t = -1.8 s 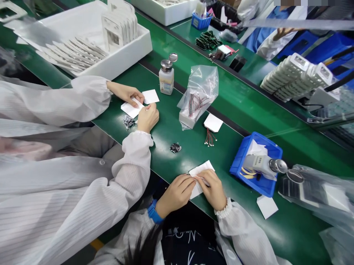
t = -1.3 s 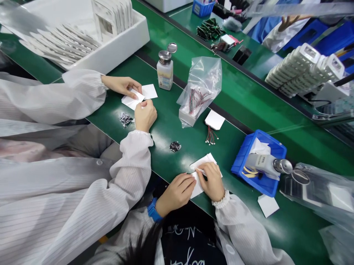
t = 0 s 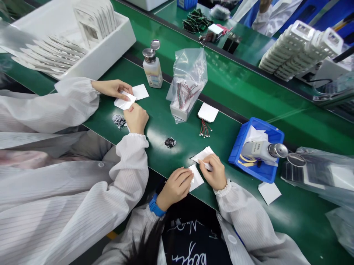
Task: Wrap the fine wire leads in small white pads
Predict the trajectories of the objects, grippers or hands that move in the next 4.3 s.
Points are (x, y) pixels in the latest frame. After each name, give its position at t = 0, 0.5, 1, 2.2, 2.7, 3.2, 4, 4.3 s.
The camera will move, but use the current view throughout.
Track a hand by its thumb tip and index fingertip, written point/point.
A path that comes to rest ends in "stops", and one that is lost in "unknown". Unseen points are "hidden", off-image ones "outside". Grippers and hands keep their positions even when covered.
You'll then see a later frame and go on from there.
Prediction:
white square pad with wire lead: (195, 178) (194, 178) (195, 180) (193, 177) (193, 178) (194, 178) (196, 174) (222, 107)
white wiping cloth: (204, 157) (201, 158) (202, 159) (211, 175) (203, 163) (205, 161) (214, 173) (218, 178)
left hand: (188, 180)/(197, 176) (188, 180)/(197, 176) (188, 181)/(197, 177) (187, 179)/(195, 175) (188, 180)/(195, 177) (188, 180)/(194, 176) (187, 181)/(206, 172) (217, 121)/(229, 108)
right hand: (199, 162)/(201, 167) (196, 164)/(197, 168) (196, 167)/(196, 170) (205, 180)/(207, 186) (195, 169)/(197, 173) (203, 166)/(203, 169) (213, 174)/(216, 163) (218, 178)/(219, 174)

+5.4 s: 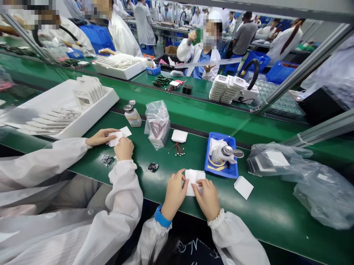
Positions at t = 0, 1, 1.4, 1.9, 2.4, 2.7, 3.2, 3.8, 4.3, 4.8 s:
white wiping cloth: (194, 181) (194, 175) (190, 176) (188, 178) (193, 174) stops
white square pad with wire lead: (243, 187) (243, 187) (243, 187) (243, 187) (242, 185) (241, 185) (248, 186) (210, 206) (204, 203) (192, 196)
left hand: (185, 179)/(186, 171) (172, 184)/(175, 179) (172, 188)/(177, 184) (189, 194)/(194, 182) (197, 192)/(200, 177) (198, 196)/(201, 181) (200, 194)/(202, 179) (196, 185)/(217, 204) (205, 196)/(208, 194) (195, 190)/(199, 189)
right hand: (193, 184)/(196, 186) (195, 173)/(195, 170) (186, 194)/(182, 181) (196, 199)/(189, 187) (241, 193)/(245, 181) (242, 193)/(240, 184) (254, 193)/(252, 189) (224, 217)/(215, 211) (203, 189)/(200, 184) (193, 185)/(188, 181)

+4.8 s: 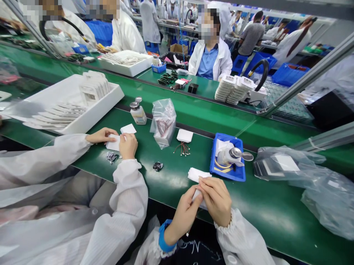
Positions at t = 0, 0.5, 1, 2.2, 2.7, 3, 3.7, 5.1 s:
white square pad with wire lead: (200, 199) (198, 195) (198, 194) (199, 195) (199, 193) (197, 192) (196, 191) (202, 190)
left hand: (203, 192)/(206, 192) (201, 191)/(203, 190) (202, 191)/(203, 194) (182, 166)/(184, 162) (200, 189)/(202, 194) (200, 188)/(204, 185) (199, 187)/(203, 185) (193, 190)/(201, 184)
right hand: (201, 187)/(197, 182) (199, 187)/(197, 182) (198, 185)/(195, 180) (199, 185)/(195, 181) (199, 183)/(195, 179) (199, 183)/(195, 178) (198, 184)/(193, 179) (212, 203)/(209, 197)

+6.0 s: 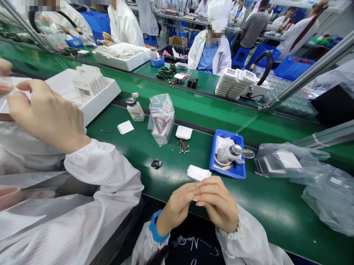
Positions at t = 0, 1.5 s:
left hand: (191, 199)/(204, 195) (194, 192)/(201, 186)
right hand: (201, 200)/(193, 200) (200, 183)/(194, 182)

